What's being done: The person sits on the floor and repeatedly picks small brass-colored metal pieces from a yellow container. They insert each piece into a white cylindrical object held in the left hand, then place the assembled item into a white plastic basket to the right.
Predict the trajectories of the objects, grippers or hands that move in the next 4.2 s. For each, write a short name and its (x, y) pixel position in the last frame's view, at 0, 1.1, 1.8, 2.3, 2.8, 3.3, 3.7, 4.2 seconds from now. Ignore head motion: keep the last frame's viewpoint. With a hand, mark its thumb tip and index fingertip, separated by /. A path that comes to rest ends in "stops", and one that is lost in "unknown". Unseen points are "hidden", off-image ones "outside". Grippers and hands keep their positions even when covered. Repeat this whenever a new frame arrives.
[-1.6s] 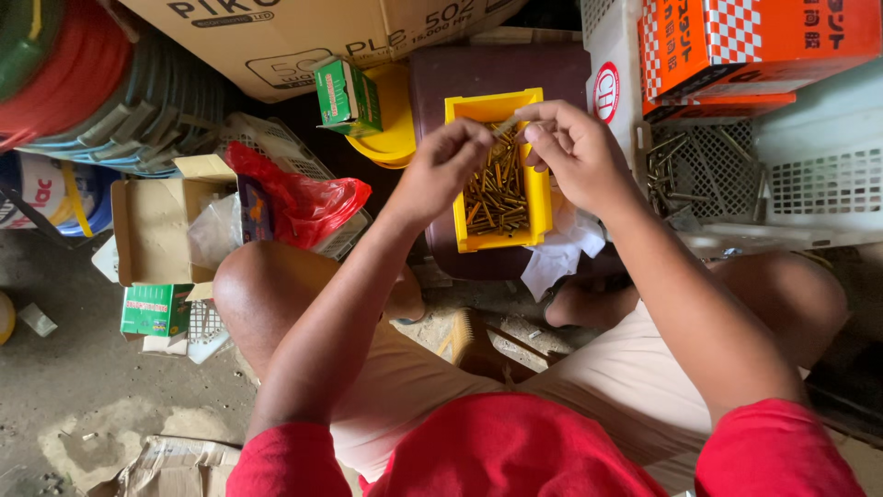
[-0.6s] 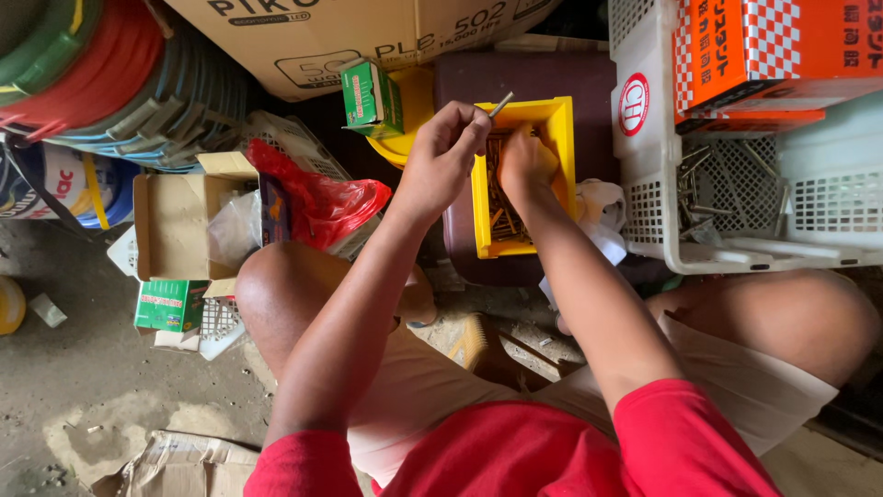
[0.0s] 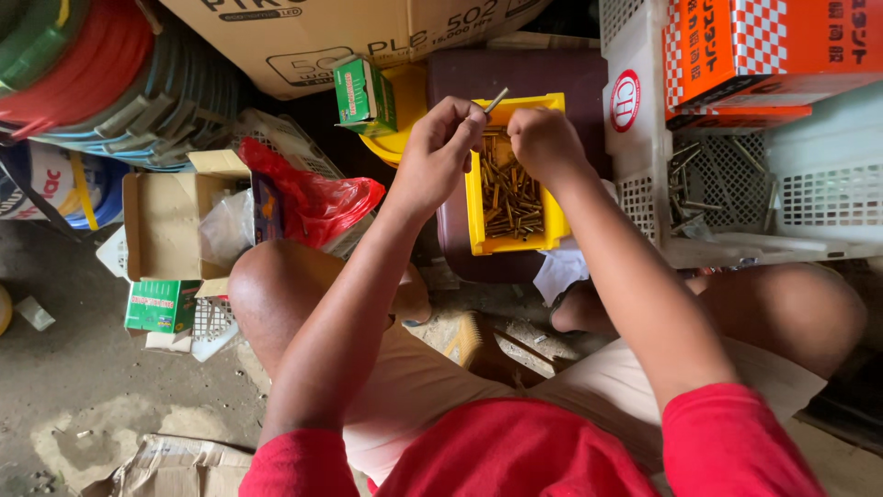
metal anchor bolt: (494, 102) (486, 100) (484, 97) (477, 94) stops
left hand: (477, 116)/(485, 124) (467, 114)/(477, 124) (468, 111)/(483, 119) (461, 107)/(478, 117) stops
right hand: (520, 129)/(514, 133) (520, 157)/(514, 165) (565, 130)/(561, 118) (539, 124)/(531, 127) (532, 116)/(529, 125) (519, 137)/(521, 148) (519, 159)/(519, 173) (510, 179)/(506, 192)

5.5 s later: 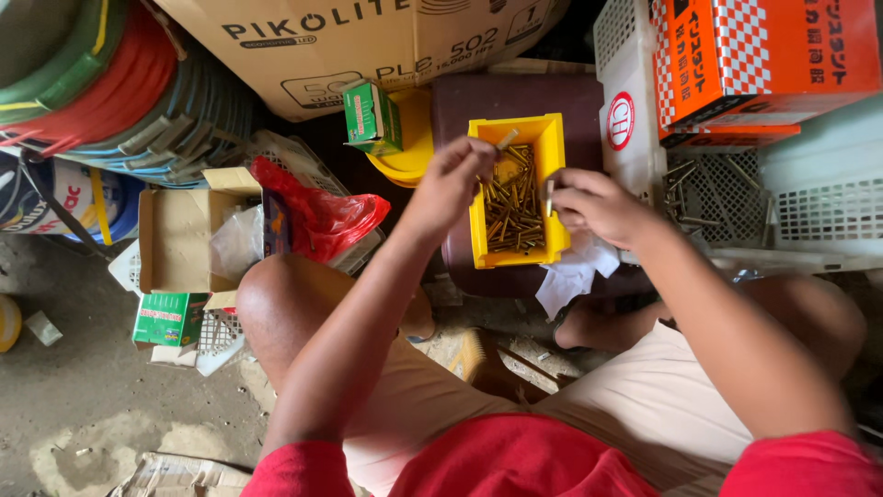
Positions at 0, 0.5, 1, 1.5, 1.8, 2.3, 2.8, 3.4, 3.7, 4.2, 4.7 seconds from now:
metal anchor bolt: (504, 142) (555, 180) (564, 182) (555, 189) (557, 192) (542, 165) (517, 139) (532, 171) (551, 187) stops
brass-colored metal sleeve: (549, 197) (600, 168) (590, 166) (563, 184) (565, 187) (548, 160) (521, 135) (536, 169) (555, 184) stops
left hand: (484, 151)/(500, 156) (533, 183)/(538, 201) (541, 185)/(546, 202) (542, 187)/(551, 201) (546, 189)/(554, 205) (531, 166)/(534, 180) (502, 143)/(505, 156) (516, 172)/(519, 185) (535, 189)/(534, 202) stops
right hand: (552, 194)/(550, 199) (604, 169)/(592, 158) (597, 166)/(586, 155) (553, 197)/(551, 185) (546, 207)/(547, 187) (579, 170)/(574, 152) (571, 174)/(558, 167) (584, 155)/(576, 139) (578, 168)/(566, 140) (571, 172)/(555, 153) (566, 172)/(551, 170)

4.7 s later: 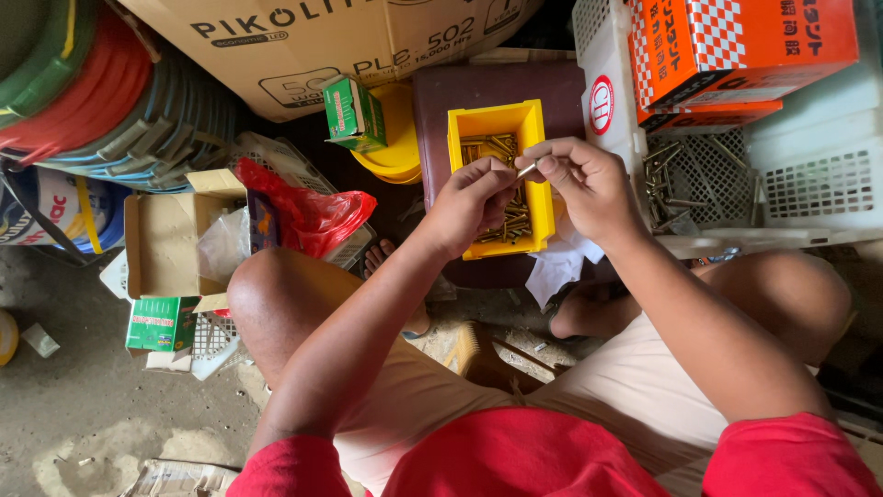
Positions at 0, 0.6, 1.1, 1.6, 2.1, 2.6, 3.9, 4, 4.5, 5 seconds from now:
metal anchor bolt: (523, 173) (503, 155) (460, 135) (452, 133) (453, 134) (455, 136) (525, 202) stops
left hand: (512, 172)/(510, 184) (493, 160)/(496, 169) (447, 141)/(445, 149) (438, 142)/(439, 148) (439, 141)/(444, 149) (441, 143)/(442, 149) (515, 207)/(507, 212) (515, 209)/(507, 213) (511, 210)/(501, 211) (508, 203)/(499, 208)
right hand: (540, 158)/(526, 156) (534, 135)/(524, 123) (500, 151)/(500, 165) (507, 155)/(504, 163) (506, 157)/(501, 168) (499, 152)/(497, 165) (549, 200)/(539, 188) (549, 203)/(542, 184) (546, 202)/(546, 194) (543, 200)/(543, 196)

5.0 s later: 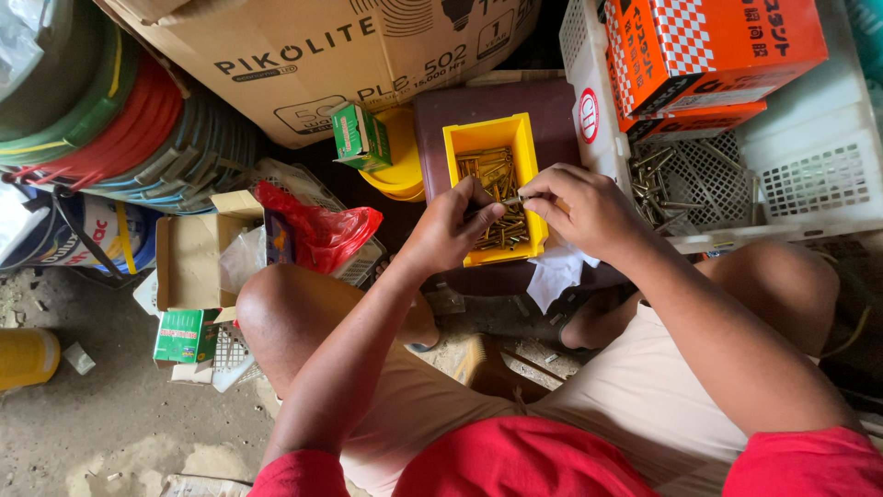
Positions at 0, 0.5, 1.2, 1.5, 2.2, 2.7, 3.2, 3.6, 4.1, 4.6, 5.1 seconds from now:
metal anchor bolt: (510, 202) (509, 195) (493, 171) (477, 169) (433, 147) (423, 143) (431, 145) (475, 162) (504, 187) (501, 202) (501, 210)
small metal nut: (523, 199) (520, 193) (513, 164) (491, 162) hidden hidden hidden hidden hidden hidden hidden
small metal nut: hidden hidden hidden hidden hidden hidden hidden hidden (517, 184) (514, 200) (513, 207)
left hand: (496, 204)/(489, 210) (494, 203)/(488, 205) (485, 180)/(482, 170) (455, 176)/(463, 186) (412, 150)/(430, 183) (404, 146)/(420, 173) (413, 148)/(426, 175) (448, 161)/(459, 189) (479, 179)/(482, 213) (472, 192)/(474, 225) (480, 198)/(483, 236)
right hand: (528, 199)/(527, 195) (522, 190)/(523, 183) (518, 162)/(521, 162) (495, 163)/(497, 151) (472, 206)/(476, 194) (505, 171)/(504, 180) (483, 166)/(487, 167) (503, 161)/(499, 148) (518, 187)/(520, 176) (513, 204)/(520, 193) (515, 210)/(517, 202)

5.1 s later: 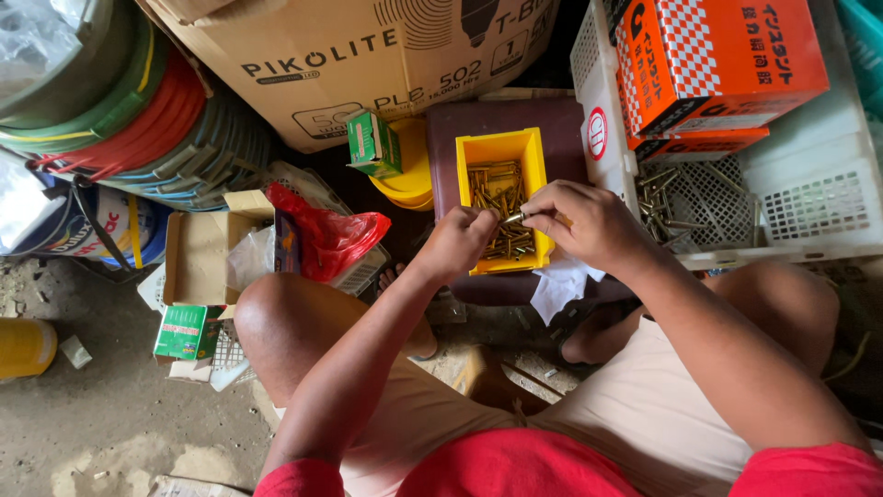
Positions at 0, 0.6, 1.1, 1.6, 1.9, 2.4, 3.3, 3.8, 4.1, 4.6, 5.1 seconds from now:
metal anchor bolt: (510, 220) (515, 220) (516, 217) (519, 214) (521, 207) (520, 189) (523, 195) (523, 201) (523, 202) (524, 205) (534, 212)
small metal nut: (524, 215) (528, 215) (531, 215) (535, 207) (538, 202) (539, 183) (539, 190) (537, 198) (538, 198) (541, 201) (545, 201)
left hand: (491, 207)/(492, 244) (493, 208)/(488, 233) (492, 201)/(490, 235) (496, 201)/(494, 230) (494, 191)/(497, 225) (496, 179)/(494, 216) (497, 184)/(496, 219) (501, 187)/(497, 216) (500, 192)/(496, 220) (499, 193)/(500, 221) (507, 201)/(507, 218)
right hand: (526, 219)/(529, 211) (528, 223)/(533, 216) (530, 220)/(534, 213) (534, 213)/(536, 212) (540, 200)/(544, 202) (543, 188)/(544, 179) (543, 190)/(540, 185) (538, 196)/(543, 197) (540, 199)/(545, 194) (541, 204)/(548, 197) (549, 188)/(561, 228)

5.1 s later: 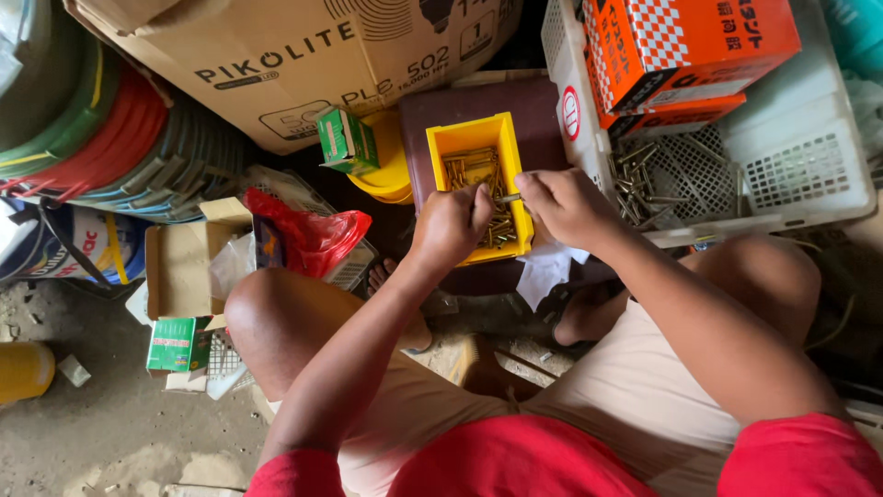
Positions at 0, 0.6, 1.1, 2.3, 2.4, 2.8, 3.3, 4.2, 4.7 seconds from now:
metal anchor bolt: (508, 199) (504, 195) (494, 176) (419, 126) (415, 122) (406, 123) (422, 128) (483, 156) (487, 164)
left hand: (480, 190)/(484, 207) (477, 186)/(481, 214) (479, 182)/(483, 185) (402, 128)/(425, 153) (398, 126)/(419, 152) (391, 124)/(411, 151) (409, 128)/(423, 160) (466, 156)/(461, 191) (471, 160)/(468, 201)
right hand: (520, 174)/(536, 214) (520, 192)/(521, 180) (509, 168)/(510, 163) (455, 137)/(456, 144) (451, 144)/(459, 158) (482, 175)/(483, 178) (458, 156)/(459, 160) (500, 149)/(499, 145) (505, 157)/(504, 152)

